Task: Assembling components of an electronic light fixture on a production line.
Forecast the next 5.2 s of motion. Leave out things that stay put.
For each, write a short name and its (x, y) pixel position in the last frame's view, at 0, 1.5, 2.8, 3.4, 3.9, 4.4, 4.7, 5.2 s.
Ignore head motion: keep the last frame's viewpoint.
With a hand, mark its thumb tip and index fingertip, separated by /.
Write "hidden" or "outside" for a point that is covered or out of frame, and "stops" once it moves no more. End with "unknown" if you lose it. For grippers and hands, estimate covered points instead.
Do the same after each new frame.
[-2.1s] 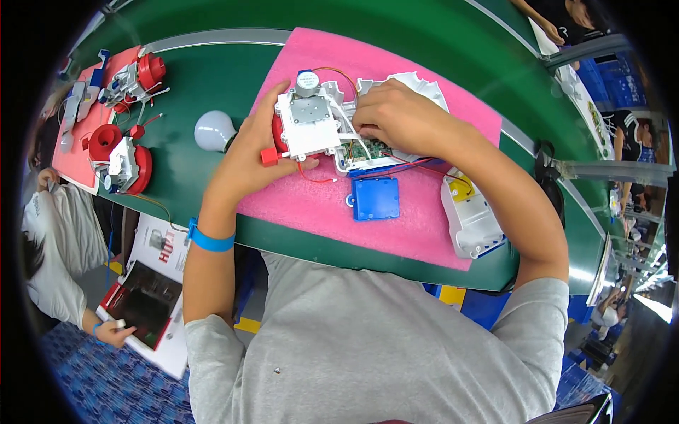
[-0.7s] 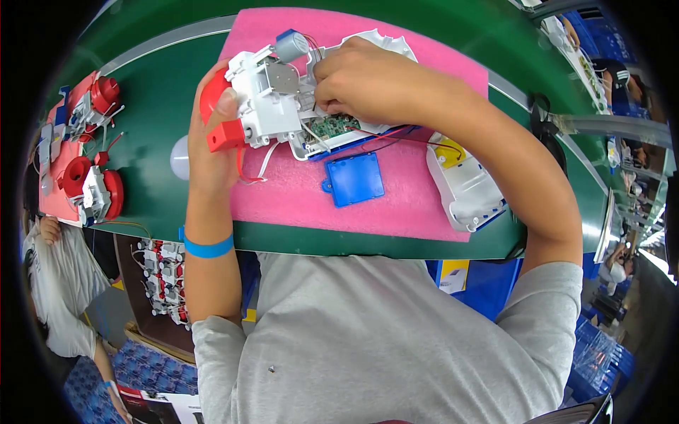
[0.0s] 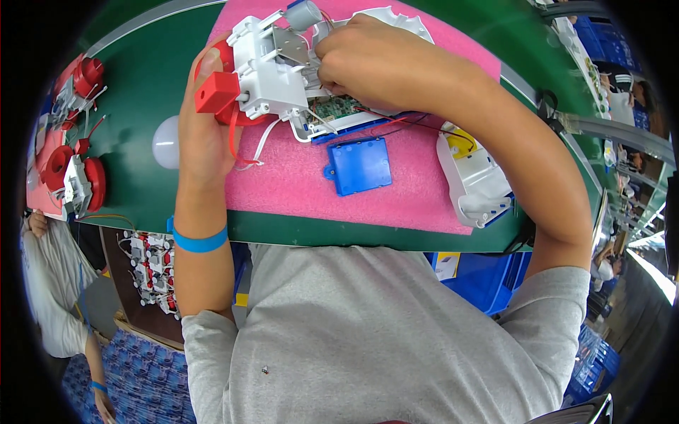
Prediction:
red and white motor assembly: (260, 72) (241, 76) (253, 76) (251, 81) (254, 76) (258, 75) (256, 70) (261, 64)
right hand: (340, 84)/(343, 81) (331, 33)/(329, 50) (339, 108)/(341, 105) (338, 113)/(345, 113) (334, 121)/(344, 119) (331, 125)/(340, 127) (357, 96)/(348, 91) (273, 158)/(256, 144)

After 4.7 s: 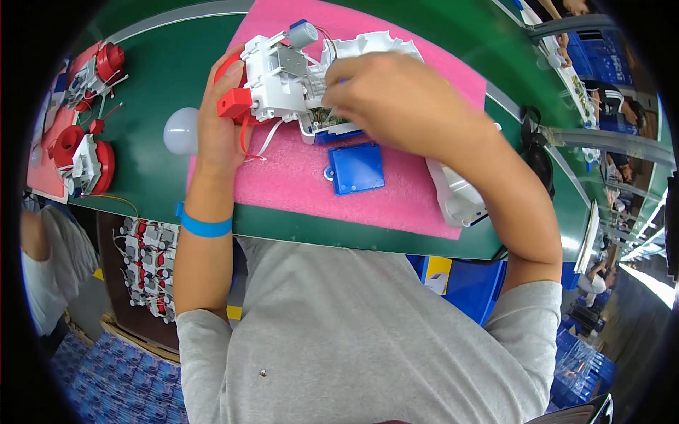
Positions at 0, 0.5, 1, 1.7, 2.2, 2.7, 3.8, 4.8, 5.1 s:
red and white motor assembly: (271, 79) (263, 77) (274, 61) (314, 48) (306, 55) (298, 59) (370, 54) (399, 33) (420, 35)
white and blue housing with circuit board: (355, 74) (355, 74) (355, 74) (355, 74) (355, 74) (355, 74) (355, 74) (390, 77) (404, 78)
white housing cover with yellow part: (459, 193) (459, 193) (459, 193) (459, 193) (459, 193) (459, 193) (459, 193) (470, 173) (472, 174)
left hand: (232, 64)/(250, 47) (226, 57)/(250, 43) (288, 40)/(268, 18) (317, 47)/(277, 14) (302, 49)/(270, 14) (314, 51)/(276, 7) (325, 60)/(296, 10) (289, 91)/(301, 96) (310, 84)/(322, 95)
right hand: (357, 107)/(350, 103) (281, 157)/(266, 144) (344, 148)/(329, 145) (342, 122)/(332, 117) (338, 124)/(331, 121) (338, 120)/(329, 115) (517, 193)/(531, 179) (489, 187)/(493, 166) (488, 191)/(493, 170)

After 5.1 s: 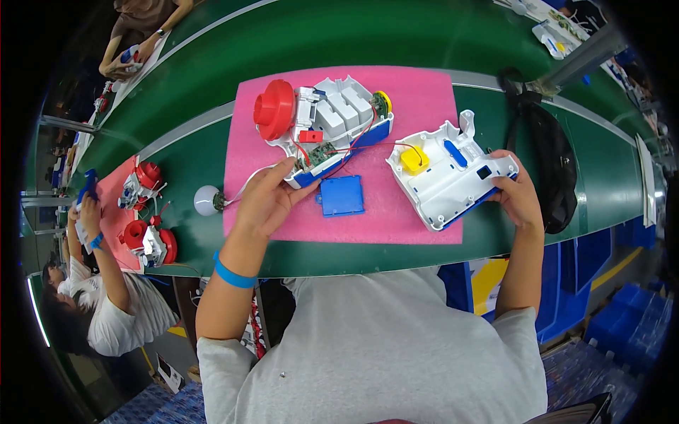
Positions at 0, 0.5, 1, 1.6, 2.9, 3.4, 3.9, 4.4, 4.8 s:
red and white motor assembly: (289, 111) (197, 67) (170, 24) (235, 4) (205, 31) stops
white and blue housing with circuit board: (337, 125) (262, 64) (211, 10) (267, 1) (228, 24) stops
white housing cover with yellow part: (448, 173) (431, 121) (328, 15) (349, 11) (291, 16) stops
blue battery box: (342, 196) (331, 107) (238, 56) (286, 21) (245, 23) stops
white light bulb: (208, 200) (201, 147) (200, 104) (198, 92) (171, 97) stops
left hand: (286, 157)/(303, 160) (208, 119)/(229, 109) (187, 47)/(194, 44) (249, 23)/(254, 24) (253, 110)/(249, 101) (380, 124)/(375, 118) (406, 131)/(401, 129) (407, 131)/(402, 130) (412, 130)/(409, 129)
right hand: (494, 180)/(490, 156) (496, 134)/(492, 106) (385, 17)/(390, 5) (390, 17)/(397, 7) (377, 90)/(382, 78) (387, 86)/(392, 78) (400, 82)/(405, 77) (406, 81)/(409, 79) (424, 70)/(425, 67)

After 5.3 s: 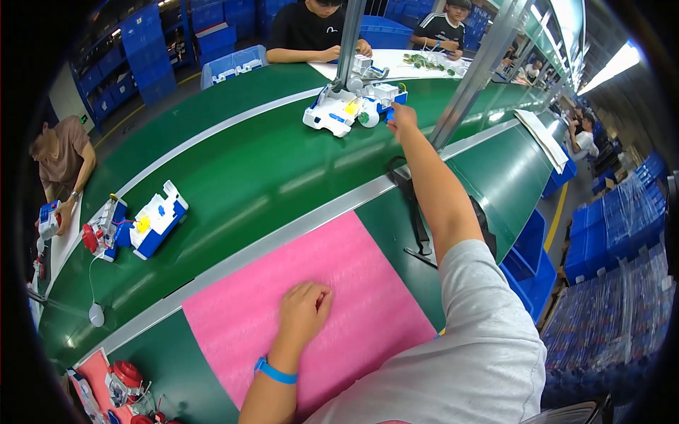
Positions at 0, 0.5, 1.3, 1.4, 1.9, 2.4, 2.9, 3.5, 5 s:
white and blue housing with circuit board: (384, 96) (384, 96) (384, 96) (384, 96) (384, 96) (384, 96) (384, 96) (395, 98) (551, 289)
white housing cover with yellow part: (332, 112) (332, 112) (332, 112) (332, 112) (328, 112) (328, 113) (328, 113) (320, 115) (338, 350)
blue battery box: (389, 114) (368, 114) (377, 121) (384, 114) (386, 98) (385, 100) (382, 109) (379, 120) (468, 273)
white light bulb: (368, 117) (368, 117) (368, 117) (368, 117) (368, 117) (368, 117) (368, 117) (368, 117) (460, 339)
left hand: (328, 295)/(325, 296) (328, 297)/(319, 282) (323, 145)/(297, 155) (317, 135)/(295, 147) (310, 127)/(302, 136) (308, 128)/(300, 136) (301, 130)/(294, 134) (291, 133)/(286, 134) (225, 393)/(215, 351)
right hand: (388, 102)/(391, 106) (374, 104)/(373, 113) (374, 127)/(384, 112) (376, 117)/(386, 114) (381, 92)/(391, 87) (380, 84)/(389, 86) (410, 88)/(412, 93) (389, 104)/(388, 104) (497, 196)/(477, 198)

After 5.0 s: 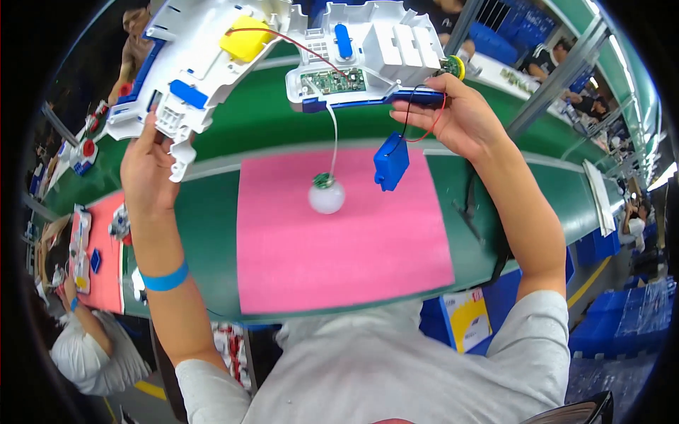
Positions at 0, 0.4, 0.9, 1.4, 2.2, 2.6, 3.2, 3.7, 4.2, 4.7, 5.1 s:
white and blue housing with circuit board: (371, 58) (362, 164) (360, 182) stops
white housing cover with yellow part: (196, 69) (260, 135) (289, 138) (294, 147) (288, 147) (347, 133) (423, 256) (446, 248) (448, 251) (413, 245) (413, 245)
blue battery box: (390, 161) (360, 232) (359, 226) (361, 248) (383, 149) (377, 149) (367, 150) stops
white light bulb: (327, 196) (304, 240) (306, 230) (306, 230) (306, 230) (306, 230) (307, 233) (308, 236) (236, 210) (236, 193) (235, 203)
left hand: (148, 118)/(164, 103) (212, 158)/(219, 152) (251, 156)/(254, 152) (259, 162)/(263, 157) (252, 163)/(259, 158) (293, 104)/(300, 102) (433, 200)/(440, 191) (314, 259)/(321, 233) (247, 209)/(236, 189) (288, 240)/(289, 227) (297, 248)/(302, 235)
right hand: (430, 79)/(414, 85) (396, 180)/(387, 181) (410, 211)/(419, 195) (368, 261)/(351, 229) (378, 137)/(398, 147) (392, 110)/(394, 69) (427, 237)/(430, 215) (459, 249)/(455, 248) (468, 253)/(463, 255) (455, 211)/(460, 204) (336, 204)/(332, 195)

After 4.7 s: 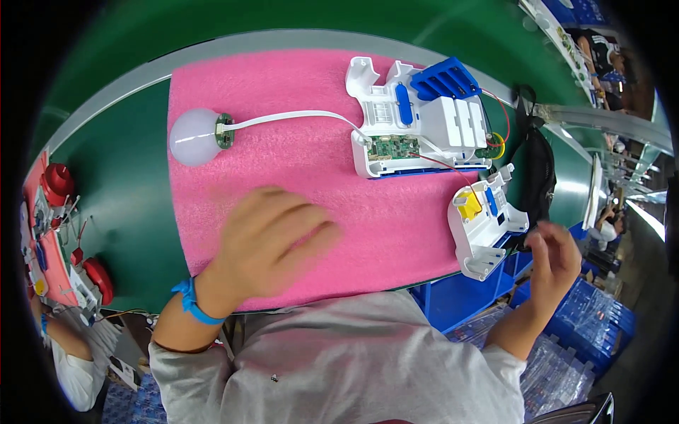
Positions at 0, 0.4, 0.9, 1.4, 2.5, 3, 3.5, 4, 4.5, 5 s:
white housing cover with yellow part: (485, 225) (485, 225) (485, 225) (485, 225) (485, 225) (435, 210) (435, 192) (393, 213) stops
white light bulb: (197, 137) (197, 161) (205, 149) (179, 141) (115, 159) (100, 144) (92, 185) (71, 214) stops
red and white motor assembly: (90, 284) (90, 284) (90, 284) (90, 284) (90, 284) (90, 284) (90, 284) (90, 284) (90, 284) (45, 263)
left hand: (307, 229)/(315, 216) (311, 222)/(322, 205) (310, 224)/(320, 208) (289, 237)/(301, 216) (218, 220)/(229, 192) (248, 163)/(245, 110) (186, 198)/(177, 171) (149, 304)/(127, 266) unknown
right hand: (534, 234)/(541, 227) (386, 158)/(380, 142) (394, 169)/(385, 156) (388, 163)/(366, 144) (301, 126)/(298, 105) (421, 162)/(430, 130) (401, 259)/(411, 220) (425, 274)/(429, 259) (288, 318)/(283, 319) (204, 343)/(193, 347)

